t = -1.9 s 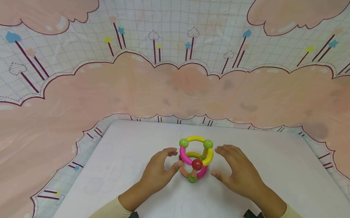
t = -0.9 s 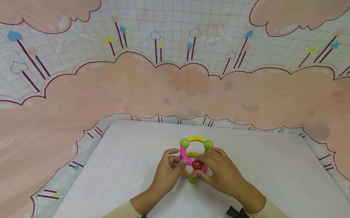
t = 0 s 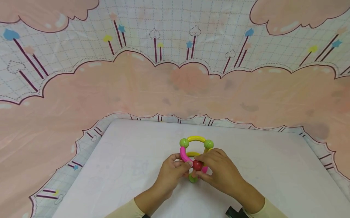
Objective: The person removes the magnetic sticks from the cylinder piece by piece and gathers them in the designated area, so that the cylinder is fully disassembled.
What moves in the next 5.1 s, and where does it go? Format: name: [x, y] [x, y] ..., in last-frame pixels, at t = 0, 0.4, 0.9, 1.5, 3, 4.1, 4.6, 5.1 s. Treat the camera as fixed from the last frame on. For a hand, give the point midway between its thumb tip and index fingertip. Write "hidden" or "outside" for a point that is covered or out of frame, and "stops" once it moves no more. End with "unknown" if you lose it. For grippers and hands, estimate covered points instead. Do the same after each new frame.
left hand: [186, 159] [186, 159] [185, 159] [185, 159] [178, 161] [172, 162] [173, 162] [177, 162]

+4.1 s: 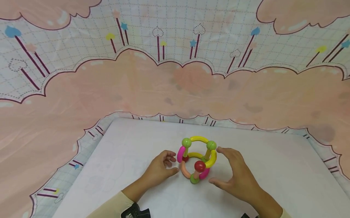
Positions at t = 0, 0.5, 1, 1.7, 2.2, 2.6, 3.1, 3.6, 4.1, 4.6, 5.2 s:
pink curved magnetic stick: [180, 154] [180, 154] [180, 154] [180, 156] [181, 158] [183, 162] [189, 165] [193, 166] [199, 167] [201, 169] [201, 168]
green magnetic ball: [186, 142] [186, 142] [186, 142] [185, 144] [185, 146] [184, 148] [186, 152] [188, 155] [190, 158] [193, 160] [193, 160]
left hand: [174, 162] [175, 163] [179, 162] [179, 165] [178, 166] [176, 169] [176, 173] [178, 177] [180, 181] [180, 179] [190, 162]
right hand: [208, 165] [205, 170] [196, 173] [196, 172] [197, 175] [199, 179] [203, 174] [206, 171] [207, 167] [211, 165] [200, 170]

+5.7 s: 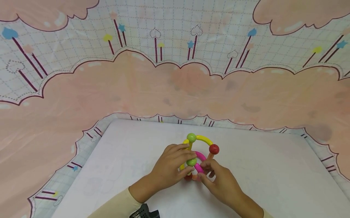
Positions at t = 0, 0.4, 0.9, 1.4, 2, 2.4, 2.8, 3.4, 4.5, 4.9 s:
pink curved magnetic stick: [200, 169] [199, 173] [199, 172] [200, 173] [201, 173] [206, 172] [219, 170] [235, 171] [239, 174] [240, 175]
right hand: [196, 171] [194, 175] [194, 170] [194, 169] [194, 169] [201, 169] [214, 168] [231, 168] [235, 170] [232, 177]

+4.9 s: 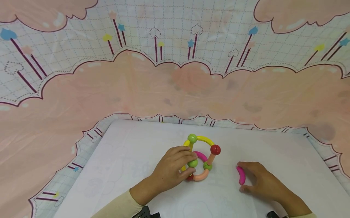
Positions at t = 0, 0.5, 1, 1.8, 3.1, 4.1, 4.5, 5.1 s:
pink curved magnetic stick: [242, 175] [243, 175] [257, 174] [266, 175] stops
left hand: [193, 165] [193, 165] [193, 165] [193, 165] [180, 149] stops
right hand: [234, 177] [234, 177] [248, 174] [257, 177] [198, 168] [187, 163] stops

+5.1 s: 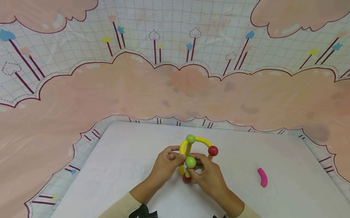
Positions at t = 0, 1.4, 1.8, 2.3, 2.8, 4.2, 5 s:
green magnetic ball: [190, 162] [190, 164] [190, 164] [191, 164] [190, 164] [209, 156] [225, 139]
left hand: [180, 151] [174, 155] [182, 170] [186, 173] stops
right hand: [185, 164] [184, 165] [184, 166] [186, 165] [185, 166] [206, 157] [221, 140]

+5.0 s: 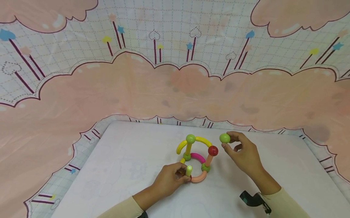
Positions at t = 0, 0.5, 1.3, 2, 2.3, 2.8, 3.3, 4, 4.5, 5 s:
right hand: [221, 140] [223, 135] [220, 133] [219, 135] [219, 135] [222, 135] [228, 137] [192, 168] [184, 171] [184, 172]

